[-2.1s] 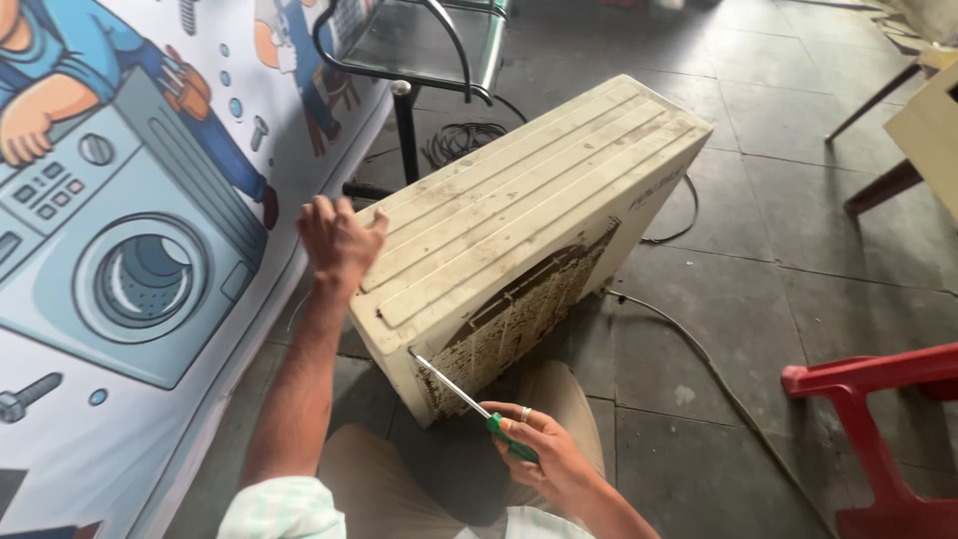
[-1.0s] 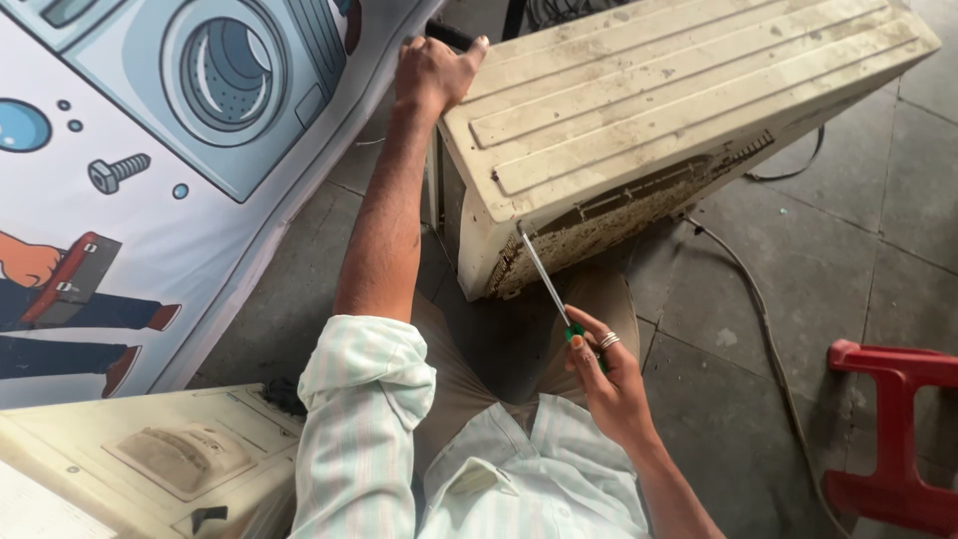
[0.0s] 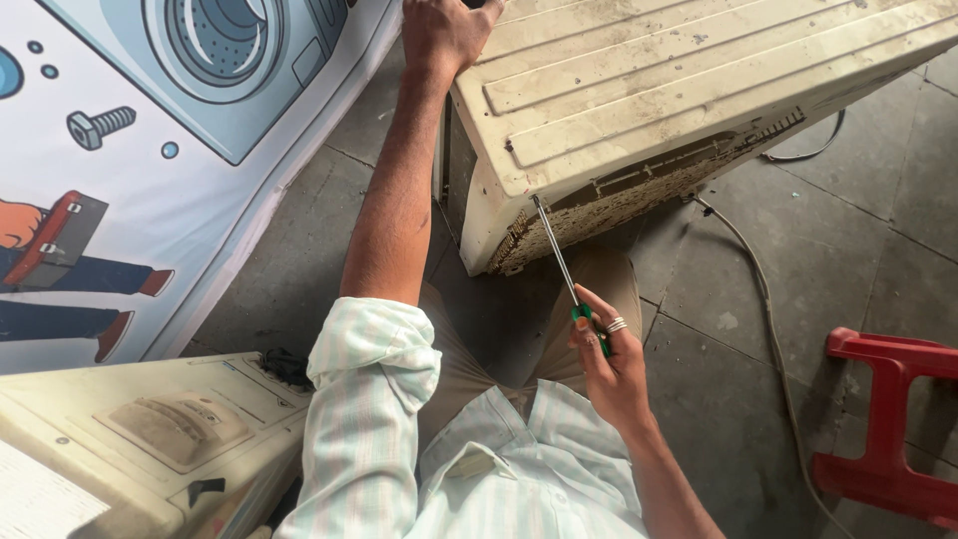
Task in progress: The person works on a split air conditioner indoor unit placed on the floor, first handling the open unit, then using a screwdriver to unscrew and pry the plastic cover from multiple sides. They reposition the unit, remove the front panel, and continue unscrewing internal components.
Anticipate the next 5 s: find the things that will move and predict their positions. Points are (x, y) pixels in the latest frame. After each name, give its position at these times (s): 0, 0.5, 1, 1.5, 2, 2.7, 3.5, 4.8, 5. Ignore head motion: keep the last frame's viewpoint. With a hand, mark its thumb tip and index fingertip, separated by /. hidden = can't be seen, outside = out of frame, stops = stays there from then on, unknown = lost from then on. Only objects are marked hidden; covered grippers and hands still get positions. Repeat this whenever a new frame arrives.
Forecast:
green-handled screwdriver: (573, 292) (572, 295) (566, 292) (566, 288) (571, 289) (582, 275) (584, 281) (586, 294) (582, 295)
left hand: outside outside/(460, 33) outside/(461, 36) outside/(463, 41) outside/(463, 42) outside/(463, 31) (470, 4)/(465, 38) outside/(460, 39) (458, 3)/(459, 46)
right hand: (579, 329)/(578, 292) (578, 330)/(577, 293) (574, 323)/(572, 290) (572, 322)/(570, 289) (576, 330)/(578, 286) (594, 300)/(587, 267) (599, 295)/(587, 275) (592, 311)/(577, 283) (606, 307)/(573, 285)

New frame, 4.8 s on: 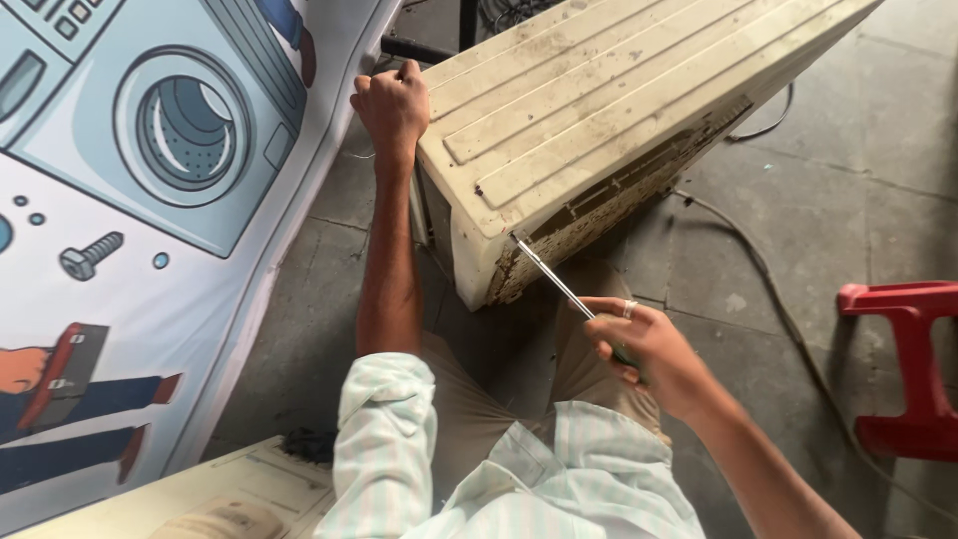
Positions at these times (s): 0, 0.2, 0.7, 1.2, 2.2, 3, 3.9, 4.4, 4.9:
green-handled screwdriver: (587, 311) (583, 314) (585, 319) (566, 292) (579, 313) (571, 312) (572, 312) (565, 309) (558, 305)
left hand: (408, 64)/(415, 97) (407, 67)/(416, 104) (406, 64)/(414, 98) (412, 52)/(412, 78) (409, 55)/(415, 91) (406, 52)/(411, 88) (388, 49)/(395, 89) (415, 158)/(405, 168) (485, 239)/(492, 257)
right hand: (596, 328)/(575, 303) (608, 321)/(572, 306) (590, 330)/(570, 305) (587, 322)/(580, 281) (600, 325)/(574, 302) (577, 339)/(561, 297) (580, 330)/(546, 309) (577, 329)/(550, 299) (569, 331)/(555, 286)

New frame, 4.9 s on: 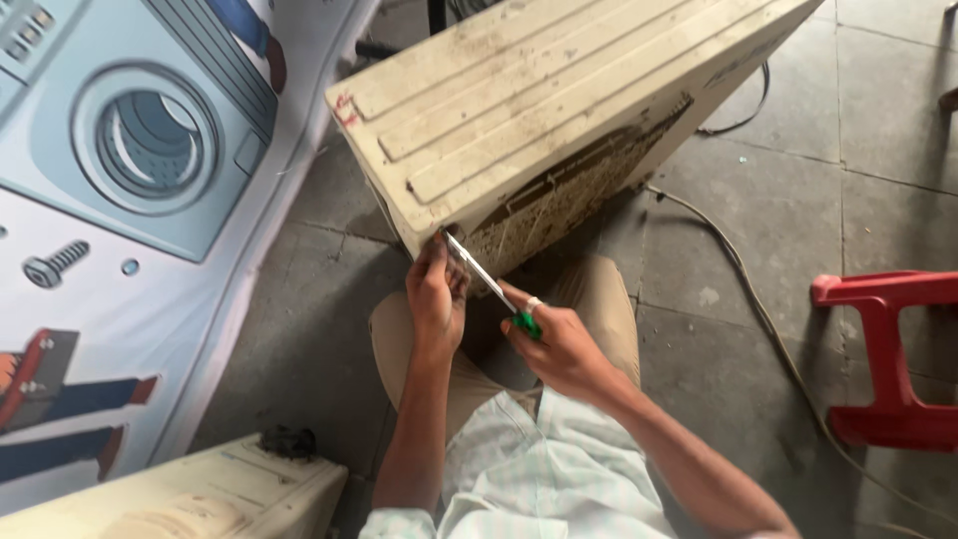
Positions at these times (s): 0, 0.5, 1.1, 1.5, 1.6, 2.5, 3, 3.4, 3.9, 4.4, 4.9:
green-handled screwdriver: (506, 301) (498, 302) (507, 306) (516, 303) (519, 301) (584, 304) (574, 298) (583, 296) (580, 301) (592, 304) (599, 314)
small metal screw: (445, 232) (445, 232) (450, 235) (451, 237) (448, 236) (463, 282) (472, 281) (481, 281) (492, 280) hidden hidden
left hand: (436, 238)/(443, 255) (439, 237)/(447, 238) (442, 234)/(457, 228) (439, 232)/(462, 224) (441, 231)/(463, 225) (454, 278)/(465, 289) (365, 384)/(368, 373) (371, 370)/(376, 359) (464, 271)/(484, 242) (552, 376)/(588, 363) (477, 528)/(478, 522)
right hand: (517, 326)/(504, 282) (509, 332)/(498, 290) (520, 330)/(495, 303) (527, 319)/(511, 296) (524, 317)/(512, 296) (585, 331)/(590, 300) (579, 327)/(581, 296) (585, 322)/(587, 292) (585, 329)/(587, 300) (594, 331)/(597, 301) (599, 337)/(604, 307)

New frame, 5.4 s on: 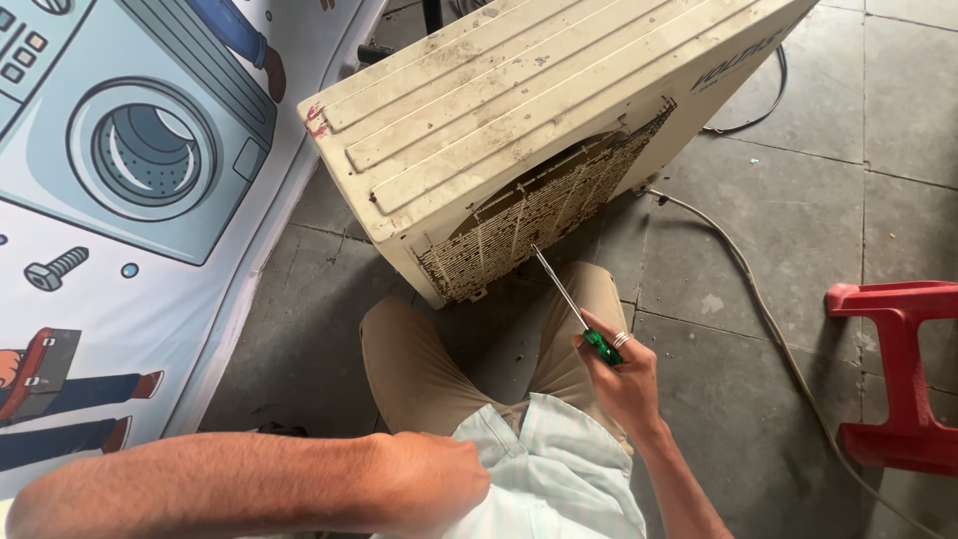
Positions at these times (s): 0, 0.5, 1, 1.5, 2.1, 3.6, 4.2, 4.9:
green-handled screwdriver: (581, 316) (573, 310) (532, 274) (526, 274) (522, 268) (494, 222) (511, 252) (521, 241)
left hand: (427, 510)/(428, 508) (427, 497)/(438, 492) (467, 212)/(444, 161) (464, 212)/(446, 172) (467, 210)/(444, 175) (500, 227)/(508, 220) (516, 252)/(525, 254) (522, 247)/(529, 241)
right hand: (579, 343)/(586, 312) (572, 333)/(575, 304) (536, 298)/(537, 266) (526, 295)/(529, 268) (519, 285)/(527, 261) (542, 288)/(525, 296) (545, 289)/(524, 290) (550, 263)/(529, 250)

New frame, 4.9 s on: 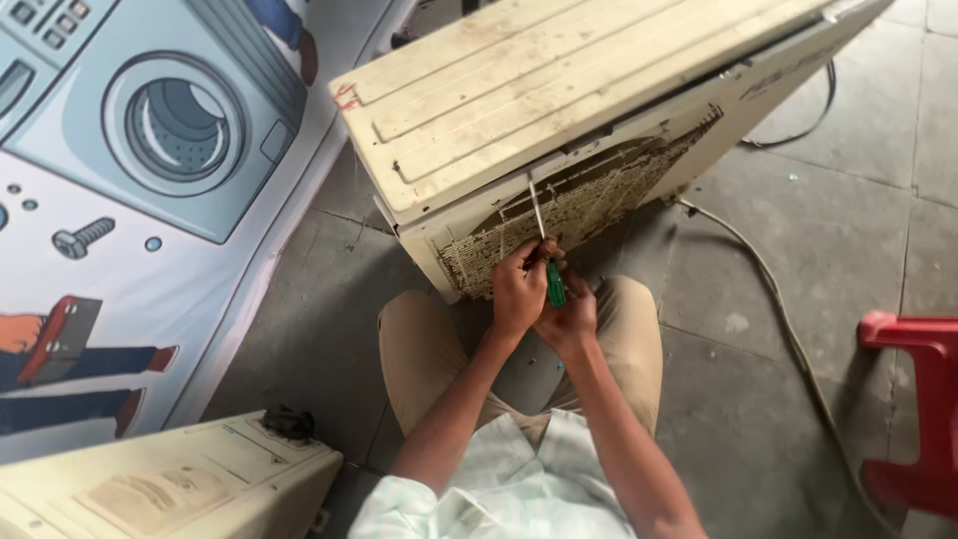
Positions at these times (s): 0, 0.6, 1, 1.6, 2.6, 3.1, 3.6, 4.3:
green-handled screwdriver: (545, 244) (575, 293) (622, 358) (717, 111) hidden hidden hidden (323, 182)
beige ribbed air conditioner cover: (576, 72) (576, 72) (560, 62) (575, 41) (468, 22) (394, 31) outside (305, 208)
left hand: (546, 250)/(553, 245) (571, 296)/(575, 283) (413, 183)/(365, 161) (415, 154)/(384, 145) (385, 157)/(371, 135) (356, 154)/(369, 138) (254, 227)/(278, 195) (332, 391)/(341, 382)
right hand: (572, 269)/(551, 254) (592, 304)/(566, 307) (602, 341)/(613, 367) (728, 54)/(728, 59) unknown

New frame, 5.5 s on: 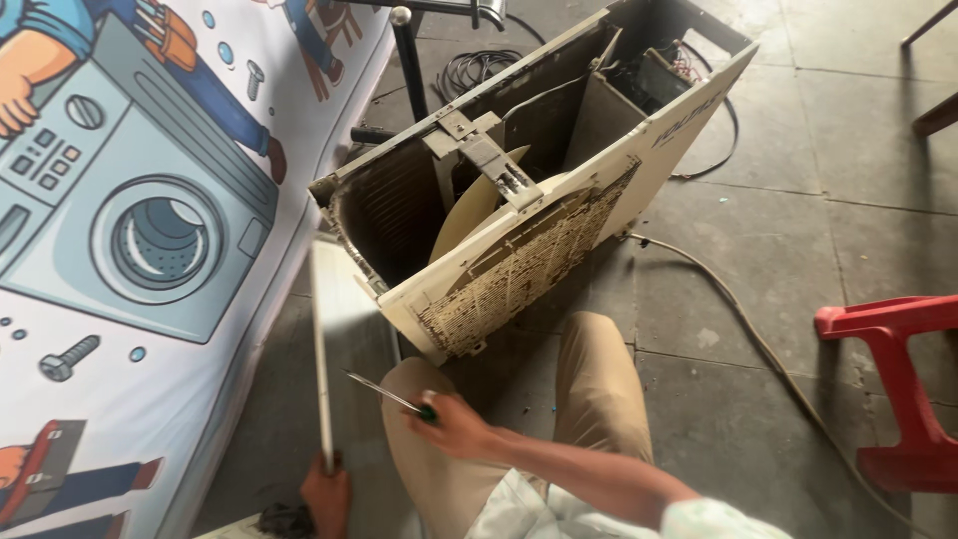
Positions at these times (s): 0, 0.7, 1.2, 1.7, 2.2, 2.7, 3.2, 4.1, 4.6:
green-handled screwdriver: (410, 406) (544, 360) (608, 184) (548, 117) (541, 159) (535, 178) (536, 167) stops
beige ribbed air conditioner cover: (352, 382) (353, 402) (336, 345) stops
left hand: (337, 456)/(331, 447) (343, 451)/(327, 454) (400, 262)/(380, 244) (468, 261)/(435, 272) (470, 277)/(434, 307) (468, 295)/(430, 313) (467, 308)/(432, 323) stops
right hand: (411, 419)/(409, 411) (542, 374)/(536, 370) (609, 205)/(608, 190) (553, 129)/(558, 124) (546, 163)/(558, 170) (544, 172)/(558, 184) (544, 159)/(559, 172) stops

